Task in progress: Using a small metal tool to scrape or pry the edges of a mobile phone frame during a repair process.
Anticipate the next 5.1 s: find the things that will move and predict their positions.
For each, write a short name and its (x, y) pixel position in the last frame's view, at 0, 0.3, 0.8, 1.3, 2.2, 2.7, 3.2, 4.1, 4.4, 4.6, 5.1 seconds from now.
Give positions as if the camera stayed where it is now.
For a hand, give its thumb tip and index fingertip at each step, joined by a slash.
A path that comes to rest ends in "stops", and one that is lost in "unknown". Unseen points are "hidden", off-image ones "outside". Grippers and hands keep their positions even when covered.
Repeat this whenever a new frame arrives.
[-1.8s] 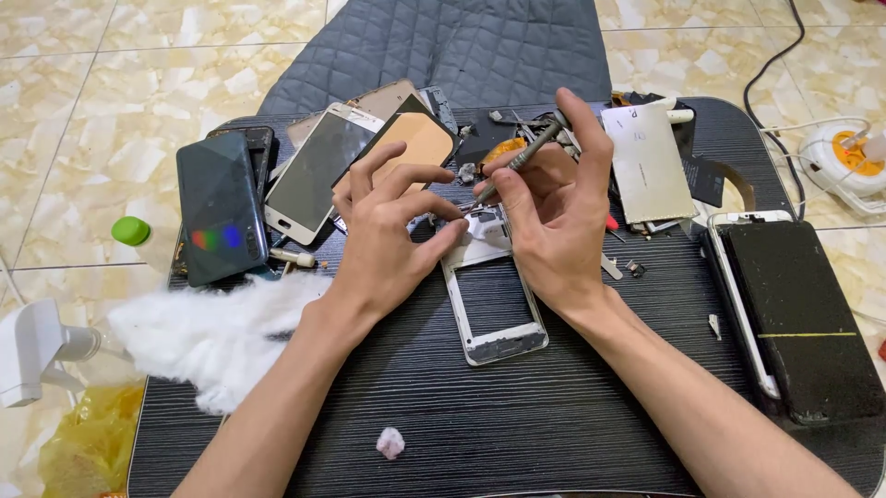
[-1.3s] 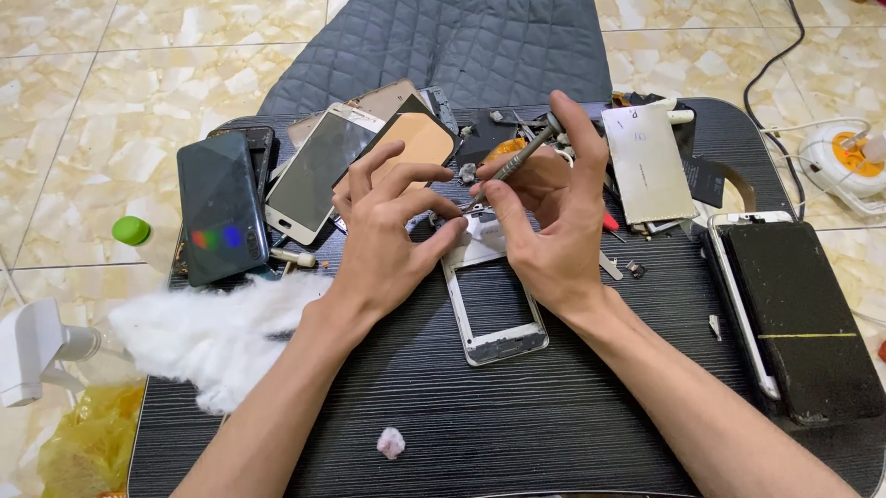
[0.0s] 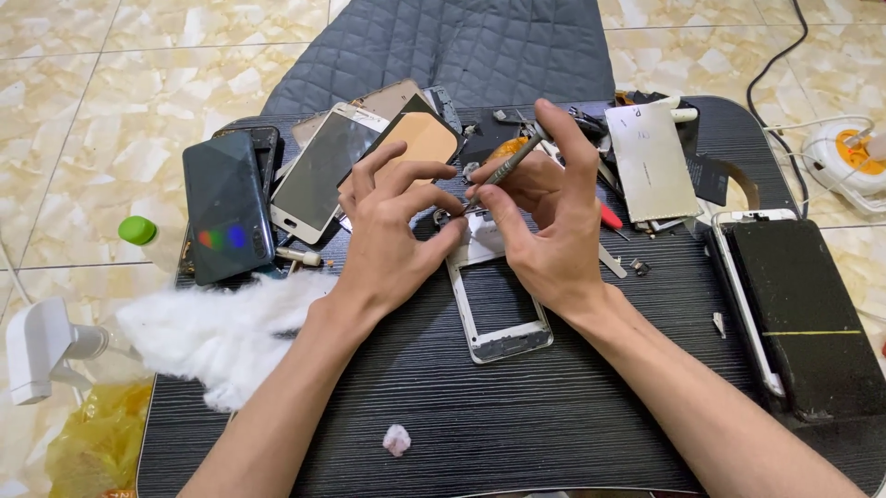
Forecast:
small gray metal screwdriver: (508, 165) (504, 168) (558, 143) (546, 145) (495, 157) stops
left hand: (461, 220)/(461, 221) (466, 215)/(464, 212) (483, 236)/(457, 207) (483, 235)/(447, 211) (484, 236)/(450, 212) (482, 237)/(449, 213) (480, 236)/(451, 213) (462, 216)/(450, 208) (459, 205)/(454, 211) (462, 204)/(458, 206) (458, 209)/(463, 209)
right hand: (480, 189)/(539, 111) (477, 190)/(533, 111) (536, 149)/(606, 79) (523, 152)/(593, 81) (477, 168)/(525, 93) (476, 169)/(520, 99) stops

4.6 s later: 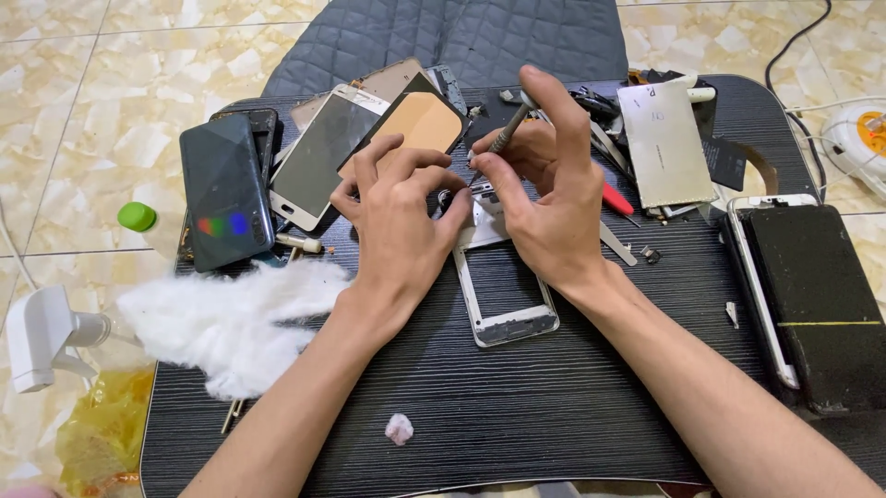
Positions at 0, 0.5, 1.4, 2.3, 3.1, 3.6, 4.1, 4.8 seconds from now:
small gray metal screwdriver: (500, 141) (499, 145) (520, 158) (514, 160) (513, 160) (518, 157) (522, 151) (532, 145)
left hand: (467, 189)/(463, 191) (463, 194)/(468, 194) (457, 197)/(460, 191) (457, 196)/(460, 192) (476, 214)/(471, 216) (476, 213)/(477, 219) (477, 211)/(472, 214) (465, 206)/(466, 200)
right hand: (480, 154)/(528, 77) (479, 155)/(526, 81) (495, 167)/(547, 90) (490, 174)/(538, 97) (489, 172)/(542, 96) (492, 167)/(550, 87) (498, 161)/(557, 81) (506, 153)/(572, 76)

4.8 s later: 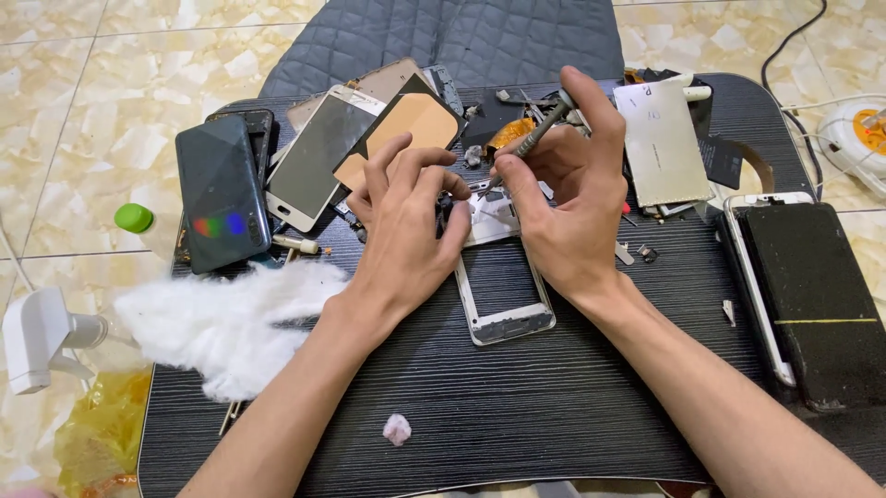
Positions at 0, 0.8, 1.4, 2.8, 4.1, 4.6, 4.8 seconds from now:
small gray metal screwdriver: (526, 145) (529, 141) (533, 139) (531, 142) (523, 149) (510, 159) (506, 161)
left hand: (461, 206)/(462, 200) (472, 207)/(466, 201) (478, 206)/(470, 195) (476, 202)/(472, 201) (447, 194)/(457, 188) (456, 191)/(454, 189) (456, 191)/(454, 190)
right hand: (501, 153)/(565, 75) (509, 146)/(570, 71) (507, 145)/(578, 73) (506, 148)/(578, 74) (497, 164)/(567, 81) (487, 177)/(546, 86) (484, 179)/(538, 88)

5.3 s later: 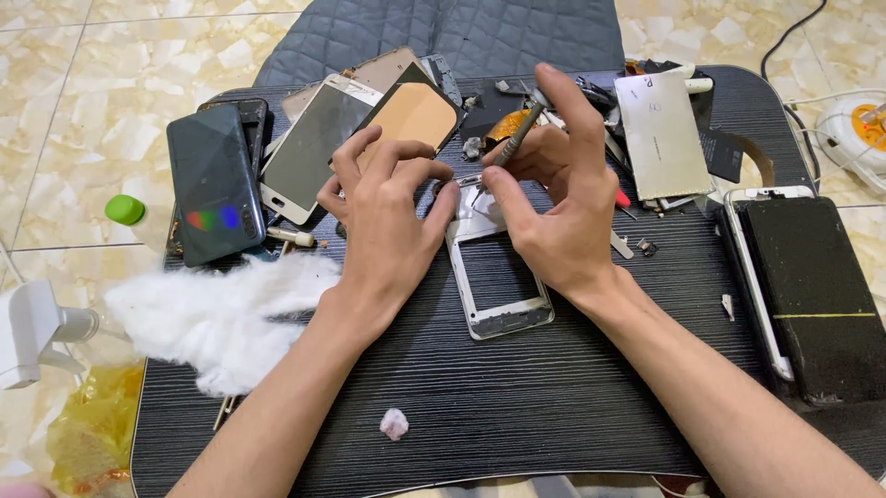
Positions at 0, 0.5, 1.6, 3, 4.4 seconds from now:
small gray metal screwdriver: (507, 151) (515, 142) (534, 128) stops
left hand: (453, 183)/(451, 183) (452, 181)/(452, 183) (471, 195)/(472, 191) (462, 193)/(463, 202) (472, 194)/(470, 195)
right hand: (485, 169)/(542, 72) (490, 158)/(555, 62) (503, 141)/(578, 59) (501, 148)/(573, 55) (497, 154)/(577, 58)

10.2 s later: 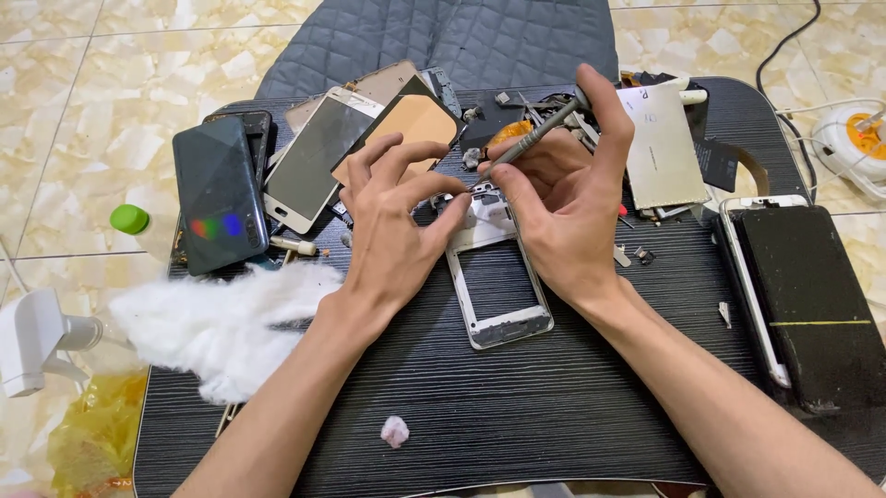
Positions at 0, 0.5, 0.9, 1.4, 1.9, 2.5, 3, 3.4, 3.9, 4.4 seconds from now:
small gray metal screwdriver: (526, 142) (521, 152) (502, 162) (526, 145) (526, 144) (523, 144) (517, 150) (510, 154) (513, 151) (518, 147)
left hand: (465, 196)/(465, 198) (448, 193)/(454, 188) (457, 194)/(455, 193) (477, 209)/(461, 207) (464, 201)/(461, 209) (462, 205)/(462, 210) (463, 205)/(460, 212) (460, 206)/(459, 215) (462, 203)/(459, 210) (460, 206)/(462, 204)
right hand: (491, 164)/(576, 76) (487, 172)/(567, 79) (478, 185)/(536, 88) (492, 163)/(574, 75) (492, 163)/(574, 75) (489, 167)/(569, 74) (482, 171)/(562, 80) (480, 176)/(552, 85) (482, 172)/(556, 82) (486, 167)/(565, 79)

